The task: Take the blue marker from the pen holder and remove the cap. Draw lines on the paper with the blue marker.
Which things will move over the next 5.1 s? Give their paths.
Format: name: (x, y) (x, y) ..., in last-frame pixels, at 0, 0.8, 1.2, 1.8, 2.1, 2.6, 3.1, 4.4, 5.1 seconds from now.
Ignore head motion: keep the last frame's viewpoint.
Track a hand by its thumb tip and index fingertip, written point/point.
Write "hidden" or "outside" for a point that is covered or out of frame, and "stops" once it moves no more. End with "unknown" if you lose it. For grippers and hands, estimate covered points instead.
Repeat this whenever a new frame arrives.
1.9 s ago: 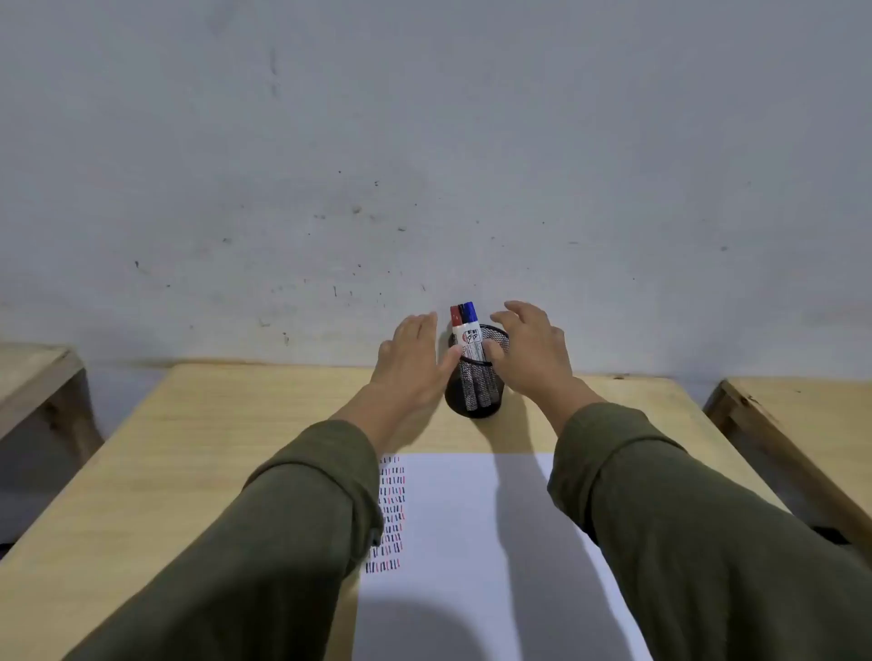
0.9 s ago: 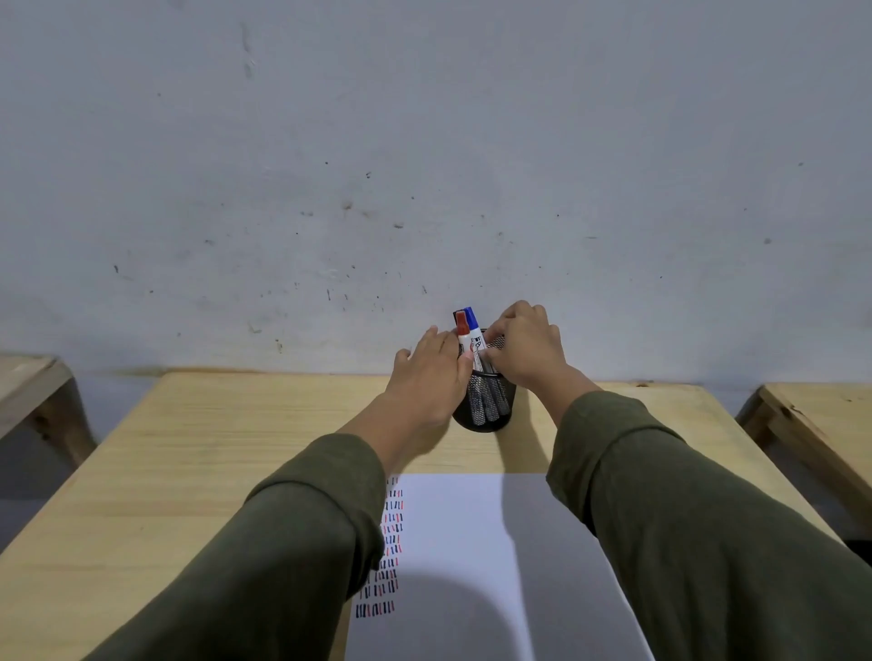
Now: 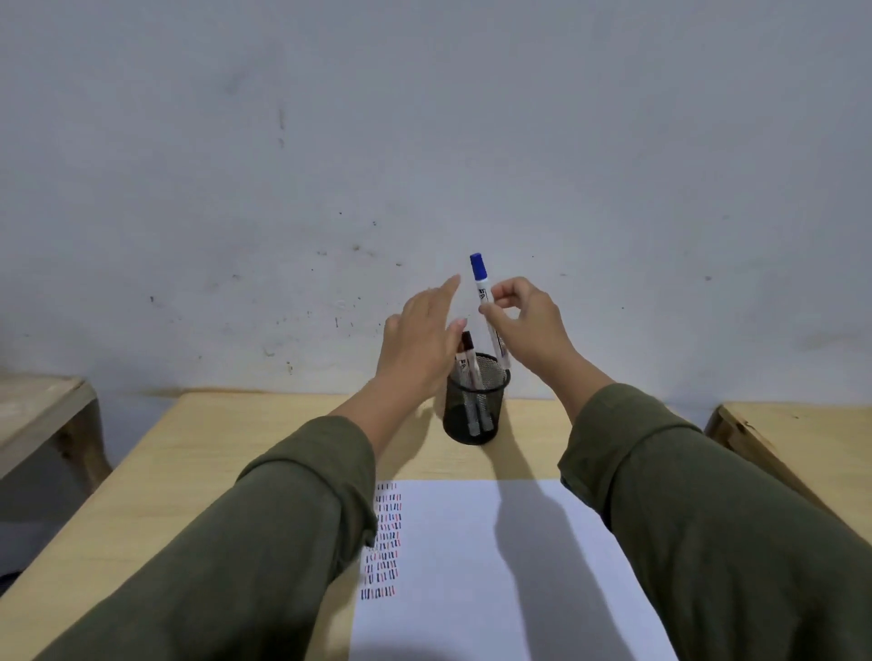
blue marker: (490, 313) (468, 365) (473, 361) (506, 362) (506, 362) (520, 376) (484, 406) (439, 567) (428, 577)
blue marker cap: (478, 266) (382, 372) (387, 365) (421, 371) (421, 374) (368, 392) (348, 455) (338, 485) (338, 485)
left hand: (459, 315)/(454, 274) (391, 364)/(399, 358) (396, 363)/(407, 355) (423, 368)/(439, 361) (422, 366)/(437, 368) (374, 384)/(380, 386) (351, 463)/(352, 461) (357, 623)/(328, 549) (357, 625)/(328, 555)
right hand: (483, 302)/(487, 296) (515, 361)/(518, 357) (505, 341)/(505, 347) (480, 343)/(467, 358) (482, 346)/(470, 361) (493, 359)/(485, 376) (460, 392)/(455, 411) (405, 573)/(407, 583) (390, 586)/(388, 593)

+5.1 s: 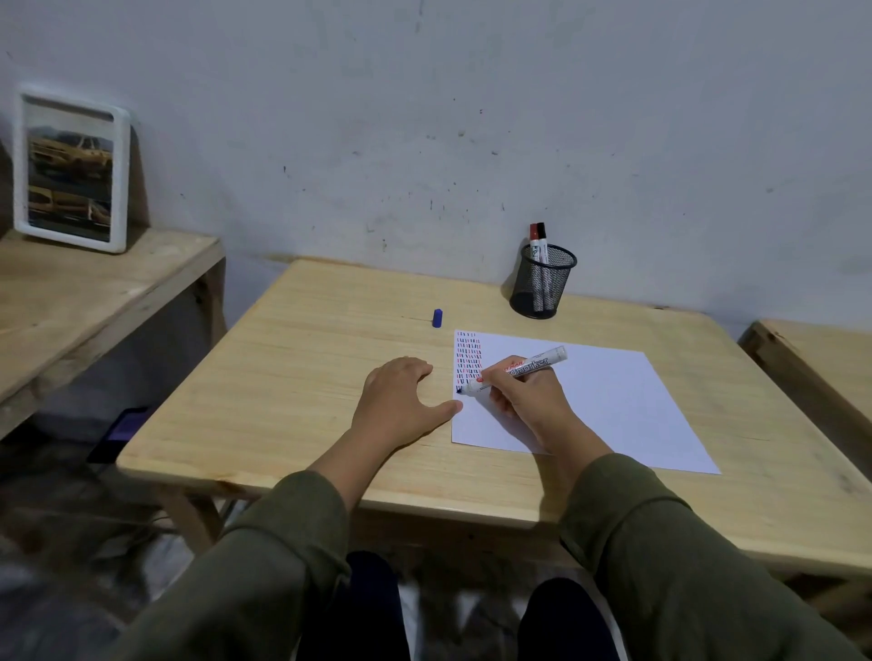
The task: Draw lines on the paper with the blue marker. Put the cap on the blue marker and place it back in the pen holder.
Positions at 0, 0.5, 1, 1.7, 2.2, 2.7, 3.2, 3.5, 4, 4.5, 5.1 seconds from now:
blue marker: (512, 372) (515, 372) (542, 320) (542, 291) (546, 275) (558, 267) (567, 268) (551, 254) (562, 245) (578, 204) (560, 246)
blue marker cap: (437, 318) (437, 318) (437, 318) (445, 303) (470, 275) (496, 274) (503, 269) (488, 259) (549, 199) (587, 169) (560, 221)
left hand: (458, 399)/(430, 363) (460, 399)/(430, 363) (439, 336)/(431, 305) (438, 302)/(453, 301) (460, 275)/(471, 268) (490, 268)/(501, 267) (507, 266)/(511, 265) (493, 263)/(500, 255) (548, 205)/(550, 185) (542, 246)/(524, 233) (543, 254)/(531, 240)
right hand: (485, 374)/(483, 379) (489, 375)/(487, 380) (510, 321)/(512, 309) (509, 295)/(510, 286) (511, 276)/(512, 270) (524, 270)/(523, 265) (532, 264)/(526, 266) (552, 245)/(536, 251) (556, 260)/(551, 250) (571, 213)/(595, 146) (558, 255)/(553, 208)

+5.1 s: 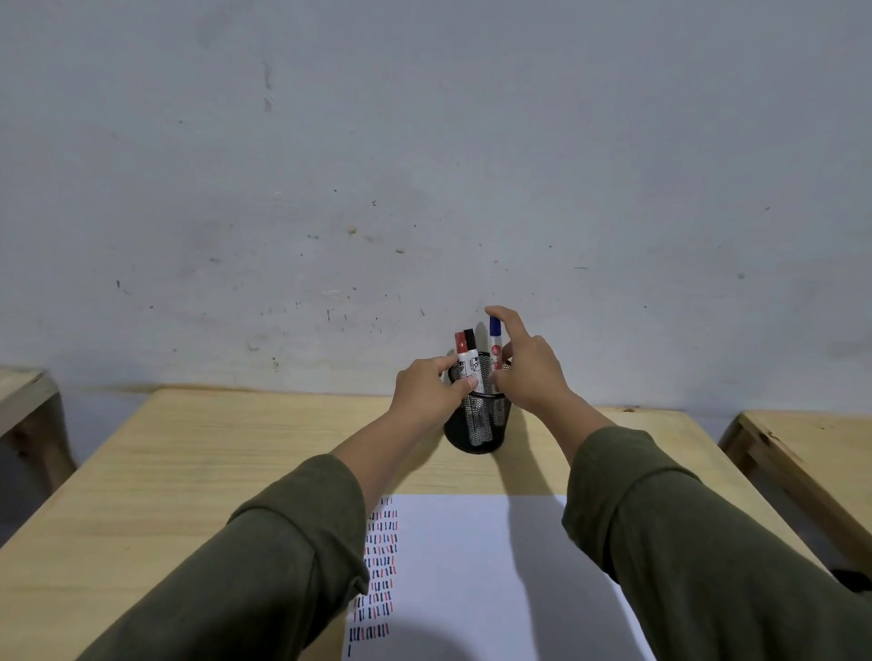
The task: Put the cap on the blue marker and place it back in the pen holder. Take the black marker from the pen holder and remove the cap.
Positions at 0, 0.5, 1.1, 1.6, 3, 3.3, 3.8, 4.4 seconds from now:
blue marker: (496, 365) (488, 379) (479, 381) stops
blue marker cap: (495, 326) (484, 340) (472, 340) stops
black marker: (477, 379) (477, 379) (491, 375) (510, 345) (478, 587) (490, 573) (496, 579) (485, 602)
black marker cap: (470, 339) (470, 339) (491, 340) (469, 286) (370, 523) (386, 525) (387, 532) (366, 514)
left hand: (475, 377)/(461, 353) (473, 376)/(461, 354) (474, 377)/(458, 350) (458, 298)/(460, 270) (376, 511)/(376, 500) (385, 503)/(391, 504) (379, 493)/(403, 518) (350, 486)/(357, 495)
right hand: (497, 370)/(485, 310) (485, 362)/(472, 321) (483, 355)/(494, 314) (480, 305)/(499, 241) (443, 486)/(439, 505) (455, 478)/(446, 507) (454, 495)/(449, 521) (446, 508)/(445, 525)

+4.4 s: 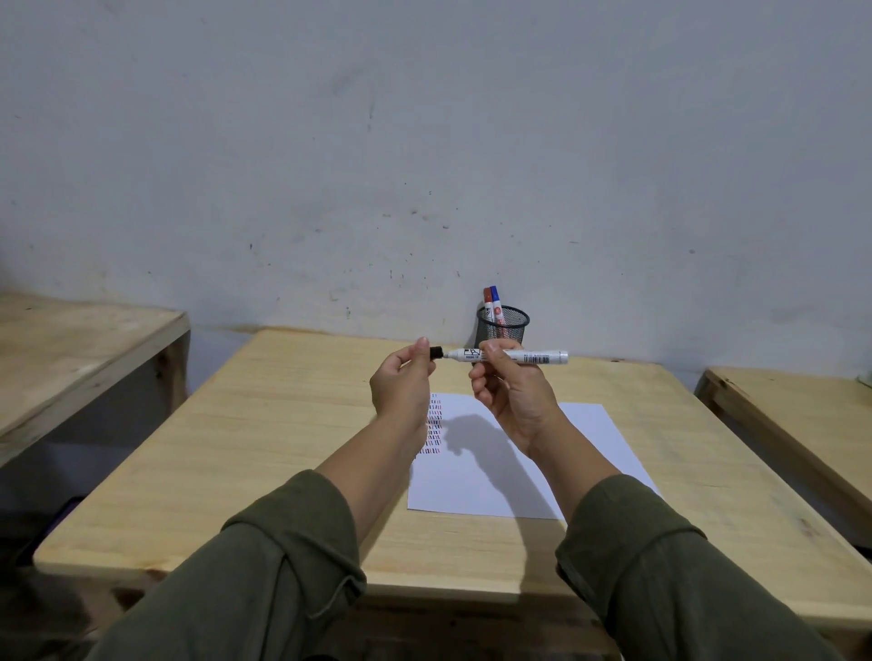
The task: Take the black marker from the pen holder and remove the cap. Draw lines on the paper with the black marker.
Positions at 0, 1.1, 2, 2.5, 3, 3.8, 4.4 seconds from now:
black marker: (507, 356) (507, 366) (480, 418) (472, 431) (471, 432) (483, 422) (505, 373)
black marker cap: (435, 353) (384, 378) (384, 396) (384, 396) (384, 396) (384, 396) (388, 390)
left hand: (425, 338)/(428, 348) (396, 383)/(393, 380) (423, 471)/(388, 418) (423, 465)/(389, 433) (423, 466)/(389, 432) (419, 457)/(390, 429) (385, 391)/(397, 382)
right hand: (483, 345)/(483, 349) (487, 356)/(488, 358) (452, 418)/(455, 423) (446, 432)/(447, 440) (445, 433)/(443, 441) (456, 421)/(457, 428) (476, 366)/(478, 367)

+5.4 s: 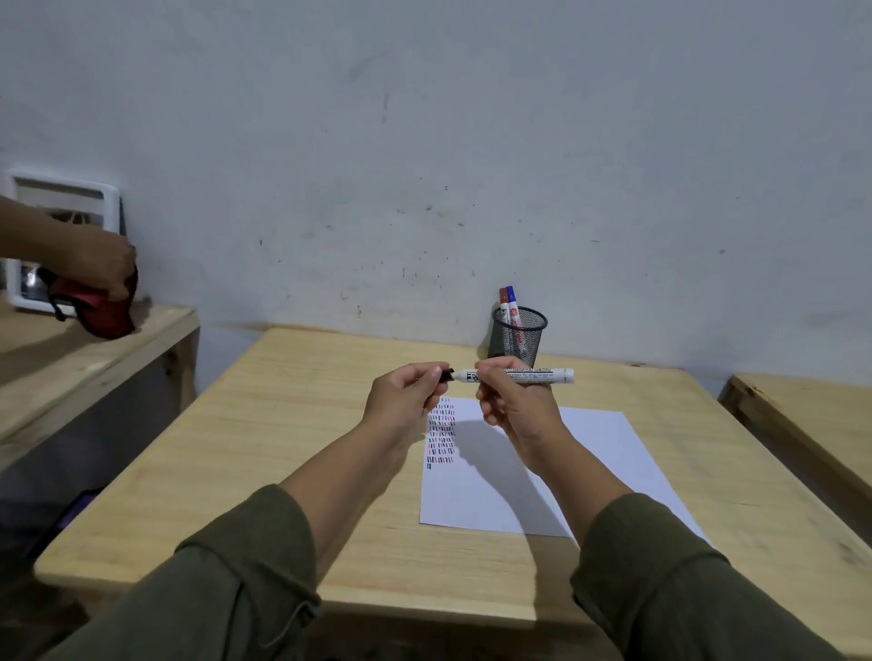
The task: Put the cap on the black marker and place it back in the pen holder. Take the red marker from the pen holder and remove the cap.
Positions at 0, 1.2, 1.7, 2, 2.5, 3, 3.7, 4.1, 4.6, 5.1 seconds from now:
black marker: (508, 375) (515, 364) (526, 298) (544, 261) (522, 314) (515, 322) stops
black marker cap: (444, 375) (461, 347) (523, 255) (552, 231) (522, 290) (513, 294) stops
red marker: (507, 323) (507, 323) (507, 323) (507, 323) (507, 323) (507, 323) (515, 307) (531, 276) (517, 326) (520, 377)
red marker cap: (503, 296) (503, 296) (503, 296) (503, 296) (503, 296) (503, 296) (521, 283) (511, 246) (475, 312) (465, 371)
left hand: (437, 372)/(448, 367) (455, 335)/(454, 329) (499, 293)/(492, 290) (510, 306)/(494, 296) (511, 313)/(496, 301) (511, 315)/(495, 302) (499, 310)/(490, 305) (507, 254)/(507, 237) (469, 304)/(470, 305) (457, 364)/(470, 355)
right hand: (478, 372)/(478, 372) (538, 352)/(490, 344) (524, 305)/(532, 252) (543, 269)/(556, 209) (519, 315)/(516, 283) (514, 311)/(503, 284) (515, 296)/(527, 266) (515, 262)/(526, 238) (502, 318)/(515, 300) (490, 361)/(491, 372)

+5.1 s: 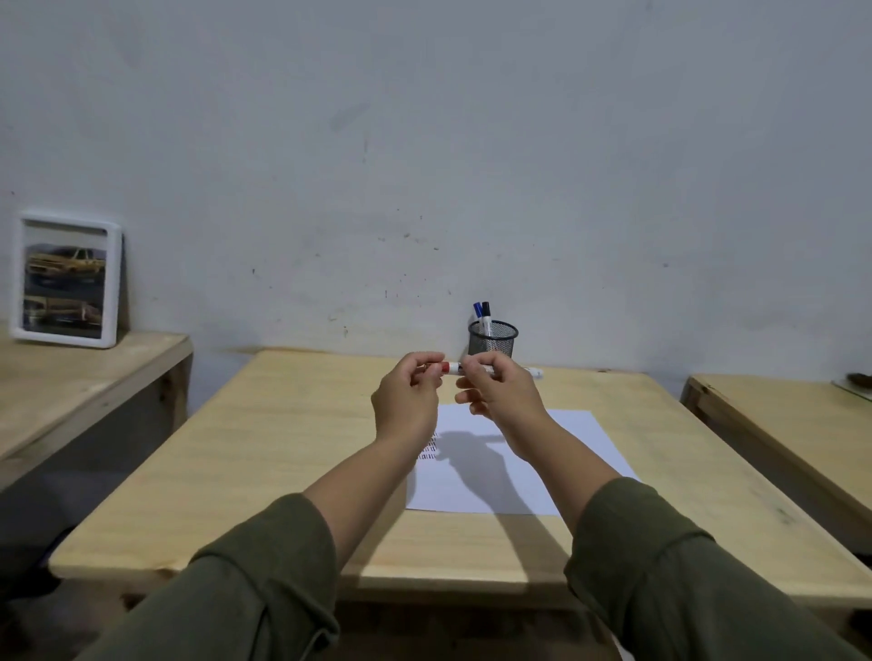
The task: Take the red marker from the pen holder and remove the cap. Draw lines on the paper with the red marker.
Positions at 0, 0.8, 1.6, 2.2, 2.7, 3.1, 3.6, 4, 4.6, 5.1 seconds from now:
red marker: (488, 371) (493, 367) (482, 362) (481, 373) (475, 380) (476, 414) (465, 433) (463, 434) (472, 428) (485, 422)
red marker cap: (440, 367) (443, 385) (419, 384) (382, 396) (377, 403) stops
left hand: (433, 363)/(444, 354) (432, 375)/(453, 393) (419, 379)/(425, 389) (385, 404)/(392, 403) (387, 405)/(368, 399) (417, 475)/(399, 436) (419, 483)/(405, 450) (418, 482)/(404, 452) (418, 484)/(404, 454) (397, 424)/(388, 403)
right hand: (462, 359)/(463, 368) (464, 372)/(467, 371) (460, 363)/(457, 362) (460, 376)/(458, 374) (450, 383)/(451, 382) (445, 417)/(445, 423) (437, 437)/(436, 452) (434, 441)/(436, 456) (439, 434)/(437, 443) (455, 417)/(448, 416)

